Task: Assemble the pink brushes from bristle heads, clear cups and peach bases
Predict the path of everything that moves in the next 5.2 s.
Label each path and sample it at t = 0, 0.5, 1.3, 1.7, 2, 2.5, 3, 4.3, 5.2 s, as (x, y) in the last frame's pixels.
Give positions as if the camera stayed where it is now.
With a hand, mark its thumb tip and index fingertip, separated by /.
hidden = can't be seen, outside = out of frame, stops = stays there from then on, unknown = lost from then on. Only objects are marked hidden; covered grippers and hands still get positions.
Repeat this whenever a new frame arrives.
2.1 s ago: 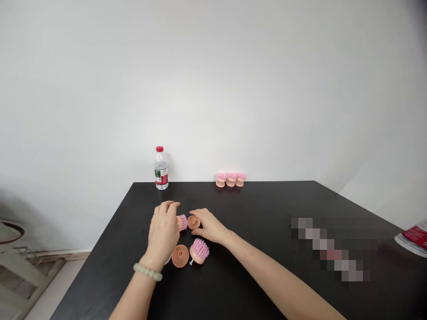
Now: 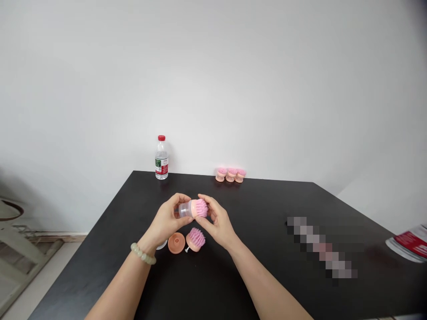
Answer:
pink bristle head: (199, 208) (201, 210) (201, 212) (198, 206) (200, 210) (199, 208) (200, 208) (184, 196) (176, 204)
peach round base: hidden hidden hidden hidden hidden hidden hidden (191, 215) (205, 204)
left hand: (195, 217)/(192, 201) (199, 219)/(194, 204) (197, 215)/(195, 207) (197, 215)/(192, 201) (199, 218)/(191, 203) (198, 216)/(190, 203) (198, 216)/(190, 204) (191, 202)/(187, 201) (192, 208)/(183, 199)
right hand: (196, 216)/(197, 196) (197, 220)/(198, 198) (196, 220)/(196, 205) (194, 221)/(200, 194) (199, 212)/(202, 194) (197, 217)/(202, 193) (196, 215)/(200, 195) (192, 220)/(184, 211) (205, 206)/(209, 198)

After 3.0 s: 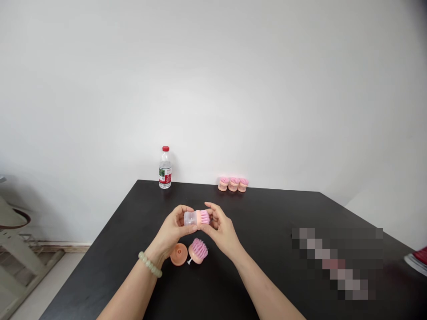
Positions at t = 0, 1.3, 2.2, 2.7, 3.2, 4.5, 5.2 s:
pink bristle head: (203, 218) (187, 206) (180, 213) stops
peach round base: hidden (194, 225) (208, 214) (208, 211) (205, 217) (202, 218) (201, 219)
left hand: (201, 226)/(194, 213) (194, 212)/(190, 210) (195, 217)/(187, 209) (198, 219)/(191, 212) (199, 220)/(192, 214) (197, 214)/(198, 215) (198, 213)/(196, 219)
right hand: (199, 225)/(203, 204) (195, 230)/(187, 221) (208, 216)/(212, 208) (208, 220)/(213, 211) (203, 224)/(205, 204) (201, 231)/(202, 206) (202, 225)/(200, 210)

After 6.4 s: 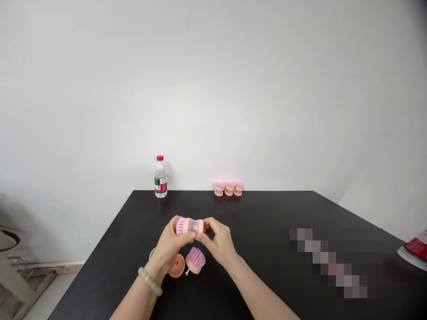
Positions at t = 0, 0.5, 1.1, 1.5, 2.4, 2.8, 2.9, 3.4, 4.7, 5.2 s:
pink bristle head: (182, 226) (179, 224) (179, 225) (182, 223) (205, 195) (209, 187) stops
clear plastic cup: (193, 226) (191, 223) (191, 225) (194, 223) (205, 201) (208, 192) stops
peach round base: (202, 227) (198, 224) (199, 225) (199, 223) (205, 205) (207, 195) stops
clear plastic cup: (152, 255) (152, 255) (152, 255) (152, 255) (152, 255) (152, 255) (152, 255) hidden (179, 226) (191, 235)
peach round base: (177, 266) (177, 266) (177, 266) (177, 266) (177, 266) (177, 266) (177, 266) (177, 266) (202, 232) (200, 235)
left hand: (198, 230)/(190, 226) (196, 228)/(186, 222) (196, 231)/(186, 222) (195, 230)/(185, 221) (188, 221)/(177, 206) (187, 219)/(178, 206) (187, 220)/(179, 206) (180, 216)/(173, 205) (183, 234)/(181, 216) (197, 243)/(199, 230)
right hand: (196, 231)/(200, 230) (196, 229)/(194, 219) (194, 233)/(195, 216) (195, 232)/(194, 216) (205, 201)/(207, 199) (207, 192)/(210, 190) (207, 191)/(210, 189) (199, 198)/(201, 195) (203, 241)/(195, 219) (192, 245)/(196, 223)

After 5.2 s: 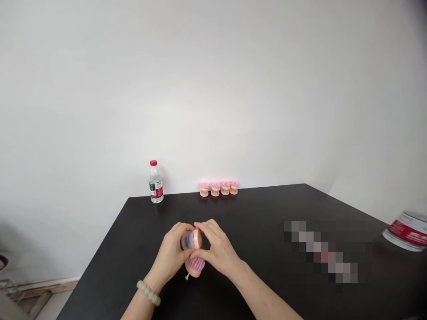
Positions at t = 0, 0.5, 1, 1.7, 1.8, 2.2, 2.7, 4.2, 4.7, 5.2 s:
pink bristle head: (195, 266) (195, 266) (195, 266) (195, 266) (195, 266) (195, 266) (195, 266) (194, 263) (205, 228) (198, 234)
clear plastic cup: (188, 240) (190, 239) (191, 237) (189, 234) (190, 234) (189, 235) (192, 238) (174, 227) (183, 233) (188, 235)
peach round base: (197, 239) (199, 236) (201, 235) (198, 231) (198, 232) (198, 231) (200, 234) (166, 223) (176, 233) (181, 234)
left hand: (195, 247)/(196, 234) (200, 244)/(200, 229) (201, 243)/(199, 228) (193, 237)/(191, 225) (194, 238)/(193, 227) (193, 237)/(193, 228) (190, 239)/(196, 231) (173, 218)/(169, 218) (180, 224)/(179, 225) (188, 227)/(187, 229)
right hand: (190, 250)/(193, 227) (194, 253)/(193, 222) (197, 251)/(195, 221) (197, 240)/(198, 215) (198, 237)/(198, 218) (197, 239)/(197, 218) (196, 232)/(196, 233) (195, 292)/(180, 252) (200, 239)/(200, 218) (196, 247)/(194, 225)

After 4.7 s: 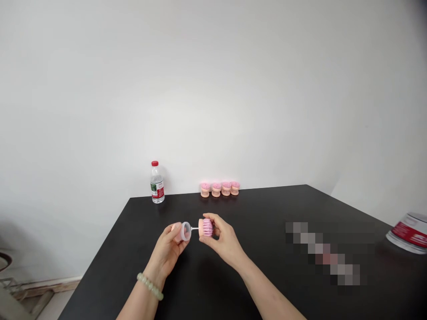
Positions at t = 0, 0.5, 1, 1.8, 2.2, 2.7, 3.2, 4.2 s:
pink bristle head: (206, 228) (200, 234) (200, 236) (201, 237) (201, 237) (201, 237) (201, 237) (197, 247)
clear plastic cup: (184, 232) (189, 234) (189, 235) (189, 234) (188, 234) (188, 234) (188, 236) (186, 247)
left hand: (181, 223)/(180, 225) (189, 226)/(188, 228) (191, 226)/(191, 231) (193, 235)/(190, 225) (192, 234)/(191, 229) (194, 234)/(193, 230) (195, 236)/(193, 233) (189, 224)/(193, 251)
right hand: (201, 239)/(201, 218) (198, 246)/(195, 224) (197, 246)/(195, 228) (196, 247)/(198, 230) (196, 246)/(197, 231) (195, 246)/(197, 230) (194, 247)/(197, 231) (198, 250)/(190, 248)

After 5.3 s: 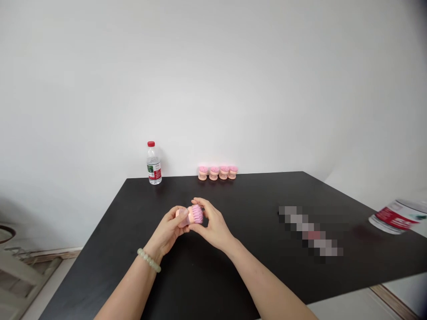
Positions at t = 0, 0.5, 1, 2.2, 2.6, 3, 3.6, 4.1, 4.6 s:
pink bristle head: (195, 214) (196, 214) (197, 211) (189, 178) (187, 171) stops
clear plastic cup: (184, 215) (184, 215) (187, 213) (188, 182) (188, 176) stops
peach round base: (178, 214) (178, 214) (181, 215) (188, 185) (188, 180) stops
assembled pink brush: (232, 172) (232, 172) (232, 172) (232, 172) (232, 172) (232, 172) (233, 172) (234, 180) (191, 209)
left hand: (190, 209)/(190, 213) (190, 209)/(189, 211) (196, 219)/(187, 211) (191, 232)/(186, 218) (192, 234)/(186, 219) (191, 233)/(186, 218) (194, 236)/(188, 220) (195, 232)/(187, 220) (190, 222)/(187, 207)
right hand: (190, 226)/(193, 200) (190, 222)/(192, 204) (193, 217)/(197, 206) (187, 177)/(189, 172) (186, 173)/(188, 169) (205, 176)/(205, 171) (230, 171)/(233, 169) (234, 177)/(236, 176) (189, 216)/(191, 201)

